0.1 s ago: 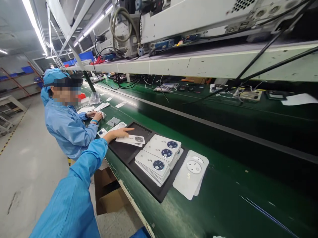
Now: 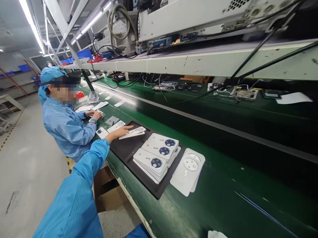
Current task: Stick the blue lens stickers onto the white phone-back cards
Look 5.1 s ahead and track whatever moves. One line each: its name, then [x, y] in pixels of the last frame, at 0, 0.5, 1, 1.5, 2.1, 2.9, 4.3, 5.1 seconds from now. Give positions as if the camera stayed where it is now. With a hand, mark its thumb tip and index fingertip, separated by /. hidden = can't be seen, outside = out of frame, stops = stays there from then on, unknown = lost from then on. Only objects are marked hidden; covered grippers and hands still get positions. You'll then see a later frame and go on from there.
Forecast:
pair of white phone-back cards: [133, 133] [112, 160] [149, 181] [203, 179] [194, 172] [201, 187] stops
left hand: [132, 131]/[131, 129] [109, 155]/[107, 153] [138, 183]/[133, 173] [196, 185]/[189, 175] [195, 182]/[189, 171] outside outside/[282, 227] outside

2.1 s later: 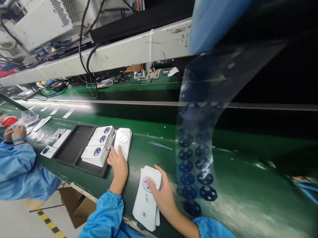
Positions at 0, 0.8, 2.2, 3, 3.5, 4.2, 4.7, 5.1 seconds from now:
pair of white phone-back cards: [122, 145] [123, 152] stops
blue lens sticker: hidden hidden [171, 159] [172, 158] [166, 180] [145, 183] [145, 181] [145, 185]
clear film strip of blue stickers: [200, 119] [200, 119] [196, 101] [189, 113] [178, 136] stops
left hand: [125, 152]/[119, 147] [149, 199]/[152, 181] [165, 153]/[164, 150] [170, 161]/[169, 158] [147, 172]/[152, 170] [151, 226]/[150, 214] [152, 237]/[155, 216] [152, 234]/[154, 212]
right hand: [149, 178]/[154, 167] [155, 183]/[161, 165] [166, 161]/[168, 151] [175, 162]/[173, 163] [169, 179]/[172, 172] [150, 180]/[152, 178] [147, 179]/[150, 176] [148, 183]/[150, 181]

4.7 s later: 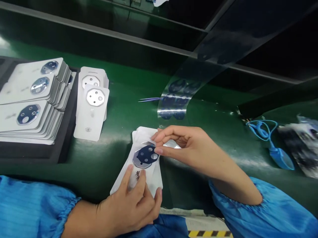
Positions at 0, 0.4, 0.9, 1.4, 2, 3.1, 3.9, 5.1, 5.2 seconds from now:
left hand: [155, 216]/[156, 191] [154, 213]/[153, 186] [154, 211]/[154, 185] [154, 210]/[154, 185] [153, 210]/[154, 185] [153, 210]/[155, 185] [152, 213]/[155, 185] [164, 224]/[148, 175] [162, 216]/[148, 174]
right hand: [152, 150]/[154, 145] [152, 156]/[152, 152] [152, 154]/[152, 153] stops

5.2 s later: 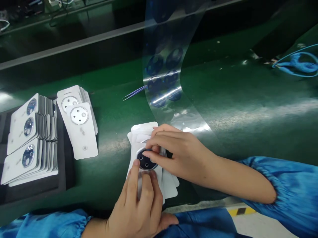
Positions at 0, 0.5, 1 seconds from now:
left hand: [182, 221]/[155, 176] [179, 212]/[155, 175] [173, 207]/[158, 172]
right hand: [147, 150]/[150, 156] [148, 147]/[152, 158] [154, 133]/[158, 133]

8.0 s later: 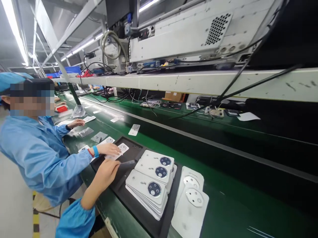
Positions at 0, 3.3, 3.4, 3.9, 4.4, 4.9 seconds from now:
white phone-back card: [123, 166] [115, 176] [121, 180] [156, 211] hidden hidden
left hand: [122, 168]/[121, 164] [110, 174]/[108, 168] [116, 180]/[114, 172] unknown

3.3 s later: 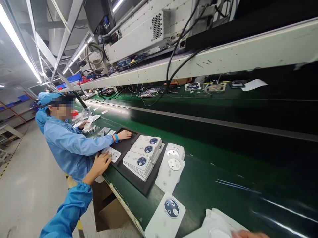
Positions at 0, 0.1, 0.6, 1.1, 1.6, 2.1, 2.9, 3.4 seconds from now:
white phone-back card: [112, 155] [114, 155] [128, 165] hidden hidden hidden hidden hidden
left hand: [111, 156]/[110, 152] [114, 158]/[113, 153] outside outside outside outside outside outside

